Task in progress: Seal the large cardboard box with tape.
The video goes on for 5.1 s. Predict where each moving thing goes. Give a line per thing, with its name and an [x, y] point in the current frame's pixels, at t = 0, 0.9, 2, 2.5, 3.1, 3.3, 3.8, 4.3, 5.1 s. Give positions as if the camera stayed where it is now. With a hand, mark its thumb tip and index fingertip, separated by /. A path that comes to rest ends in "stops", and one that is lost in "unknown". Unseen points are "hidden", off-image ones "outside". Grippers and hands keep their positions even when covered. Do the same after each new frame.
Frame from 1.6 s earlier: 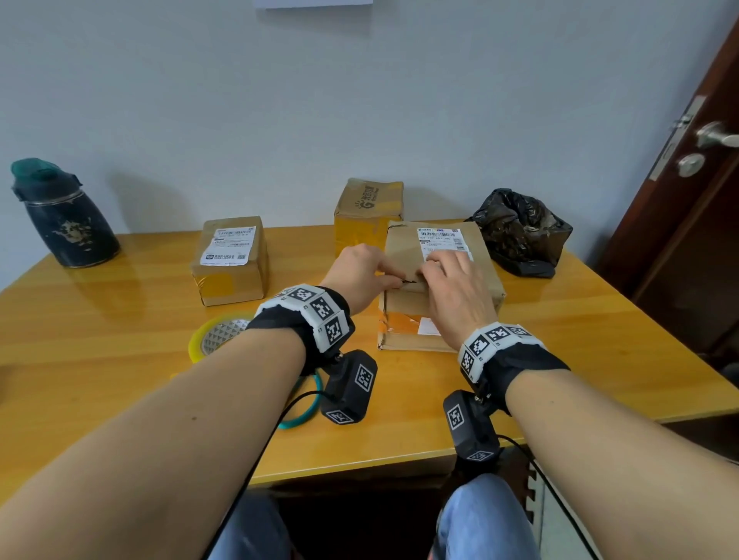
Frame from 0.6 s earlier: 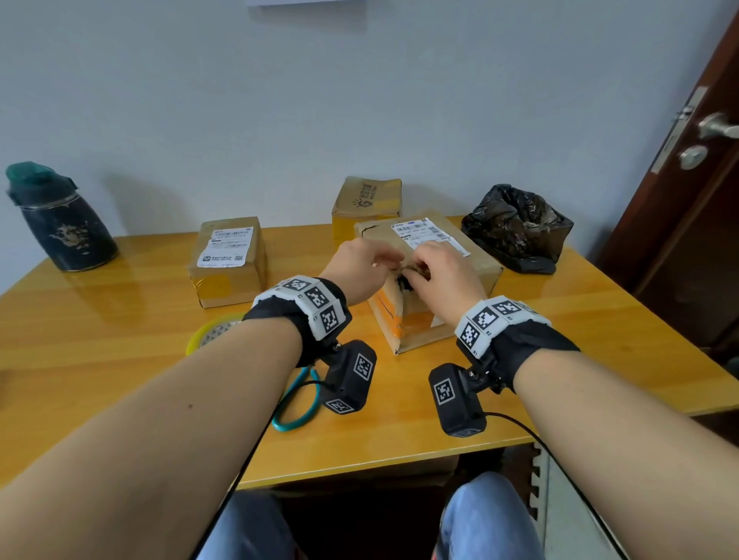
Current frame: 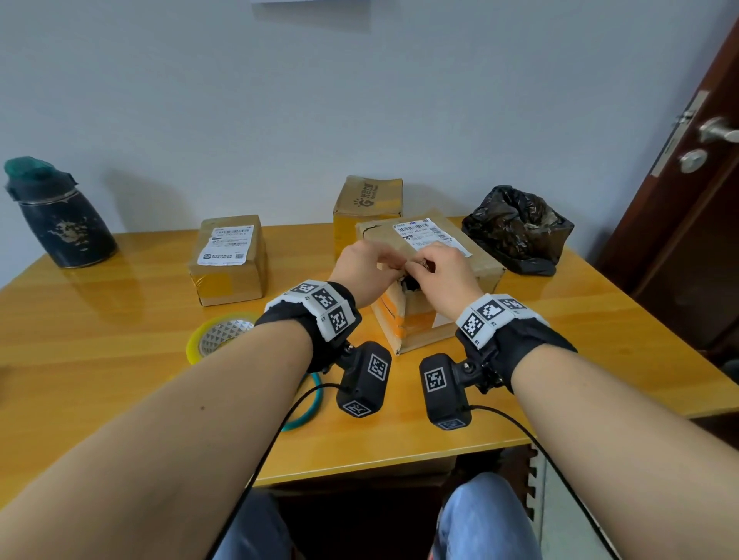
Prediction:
left hand: [399, 266]/[406, 260] [408, 262]/[401, 268] [382, 276]/[408, 261] [401, 284]/[410, 264] [404, 275]/[413, 265] [406, 276]/[413, 267] [413, 271]/[414, 270] [413, 285]/[420, 276] [412, 293]/[420, 274]
right hand: [408, 260]/[408, 270] [419, 259]/[416, 271] [414, 292]/[414, 281] [427, 290]/[413, 288] [426, 294]/[424, 290] [426, 293]/[423, 292] [431, 295]/[422, 292] [434, 292]/[433, 290] [434, 288]/[435, 276]

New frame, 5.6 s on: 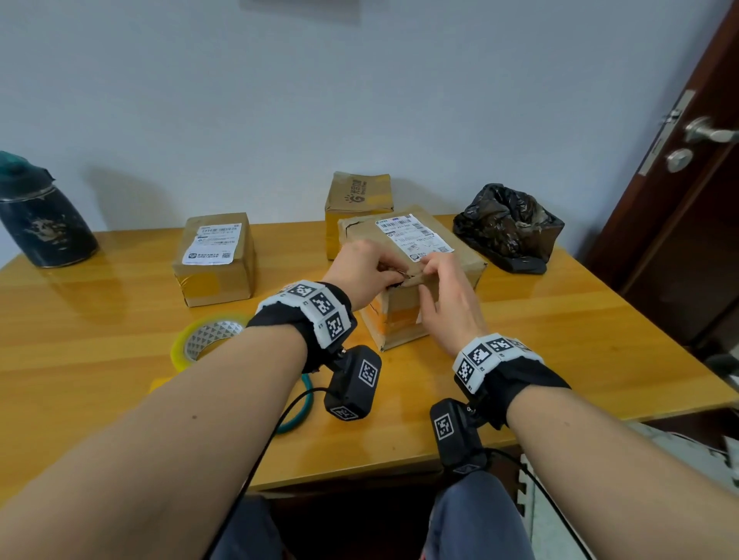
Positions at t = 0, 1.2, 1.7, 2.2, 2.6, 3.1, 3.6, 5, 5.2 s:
left hand: [399, 271]/[409, 266] [401, 258]/[409, 264] [395, 267]/[394, 277] [391, 285]/[395, 287] [405, 286]/[394, 285] [408, 287]/[406, 293] [375, 293]/[391, 289] [386, 286]/[383, 281] [387, 284]/[383, 278]
right hand: [426, 286]/[426, 275] [427, 295]/[404, 278] [431, 294]/[406, 282] [436, 289]/[420, 277] [431, 295]/[418, 280] [426, 298]/[423, 286] [415, 278]/[410, 277] [394, 283]/[395, 276] [390, 280]/[393, 274]

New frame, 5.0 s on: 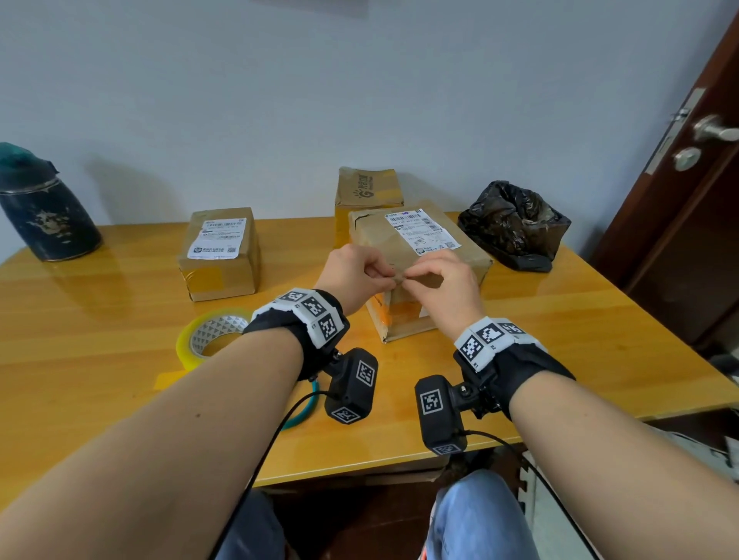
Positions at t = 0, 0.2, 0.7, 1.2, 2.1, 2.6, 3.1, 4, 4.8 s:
roll of yellowish clear tape: [217, 339] [217, 339] [217, 339] [217, 339] [217, 339] [217, 339] [229, 331] [252, 314] [353, 296]
left hand: [393, 281]/[390, 277] [394, 280]/[391, 274] [396, 283]/[396, 251] [393, 257]/[395, 257] [393, 268]/[398, 259] [337, 268]/[361, 258] [281, 337]/[248, 321] [262, 303]/[246, 303] [350, 341]/[347, 302]
right hand: [401, 279]/[402, 272] [398, 276]/[400, 270] [400, 278]/[404, 275] [401, 280]/[405, 280] [401, 280]/[405, 282] [393, 272]/[399, 268] [380, 278]/[384, 267] [362, 315]/[360, 305] [359, 269]/[343, 279]

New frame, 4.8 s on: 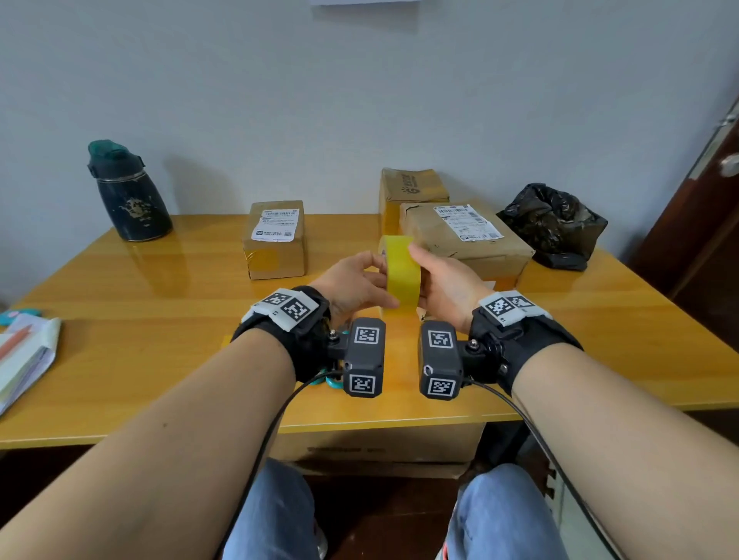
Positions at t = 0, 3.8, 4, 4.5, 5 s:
roll of yellowish clear tape: [400, 271] [410, 304] [406, 308] [408, 311] [398, 314]
left hand: [395, 309]/[395, 275] [399, 278]/[395, 291] [405, 293]/[400, 252] [426, 319]/[408, 285] [436, 320]/[421, 294]
right hand: [405, 248]/[389, 259] [411, 278]/[404, 287] [408, 283]/[405, 284] [423, 291]/[415, 288] [405, 290]/[414, 286]

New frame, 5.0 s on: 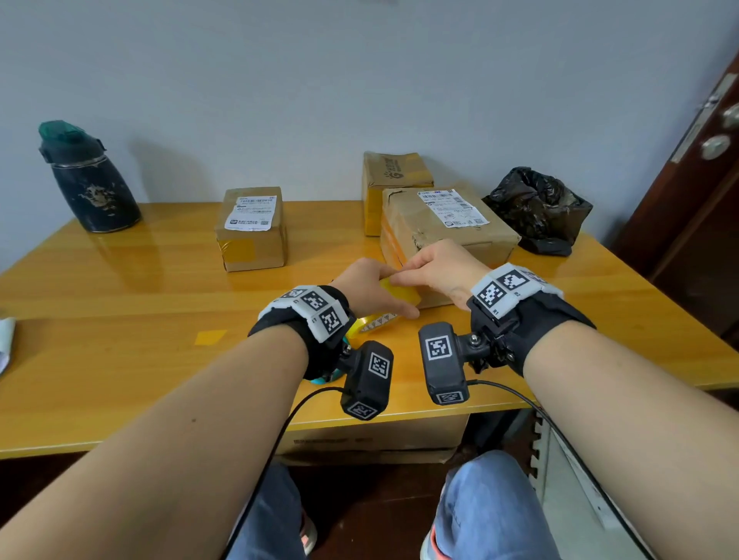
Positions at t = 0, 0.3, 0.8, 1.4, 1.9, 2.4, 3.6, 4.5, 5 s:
roll of yellowish clear tape: [381, 306] [377, 309] [382, 310] [380, 313] [375, 309] [369, 307] [367, 306] [376, 295] [374, 289]
left hand: [421, 311]/[405, 284] [417, 311]/[404, 284] [423, 312]/[401, 276] [422, 310]/[398, 275] [416, 309]/[398, 269] [407, 304]/[395, 269] [400, 309]/[394, 273] [361, 266]/[387, 260] [389, 262]/[386, 256]
right hand: [388, 280]/[397, 275] [391, 277]/[401, 272] [401, 280]/[409, 279] [390, 276]/[398, 274] [400, 278]/[408, 286] [393, 271]/[391, 282] [404, 284]/[407, 288] [405, 285]/[404, 290] [400, 276]/[397, 283]

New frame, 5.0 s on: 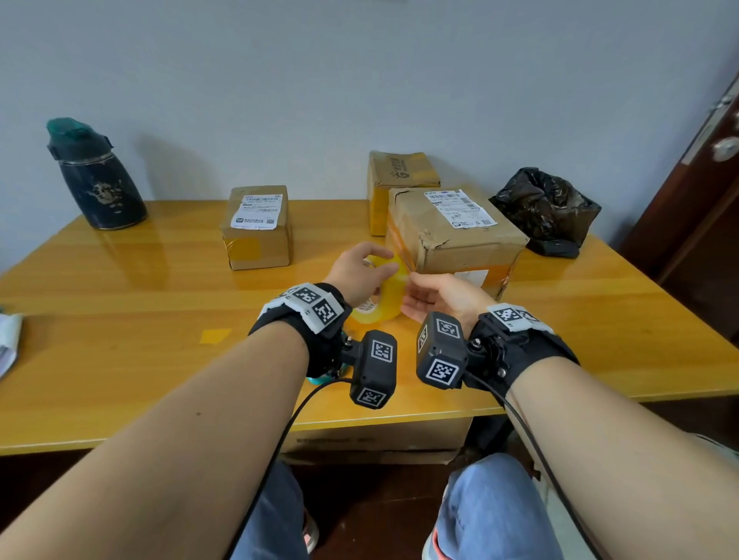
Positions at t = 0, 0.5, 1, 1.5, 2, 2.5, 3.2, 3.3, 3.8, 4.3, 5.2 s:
roll of yellowish clear tape: [380, 290] [370, 284] [371, 278] [370, 278] [367, 275] [366, 275] [364, 275] [364, 276] [365, 275] [371, 272] [375, 269]
left hand: [395, 262]/[393, 257] [393, 263]/[384, 251] [369, 260]/[373, 247] [382, 261]/[361, 238] [383, 276]/[350, 237] [386, 268]/[354, 237] [377, 267]/[365, 270] [380, 271]/[373, 278] [375, 278]/[368, 281] [374, 281]/[351, 295] [369, 304]/[362, 308]
right hand: [407, 277]/[403, 284] [395, 283]/[396, 283] [391, 290]/[397, 288] [385, 277]/[384, 279] [389, 293]/[386, 292] [376, 283]/[377, 280] [381, 282]/[372, 280] [379, 284]/[370, 281] [371, 262]/[368, 271] [367, 255]/[368, 268] [372, 250]/[366, 266]

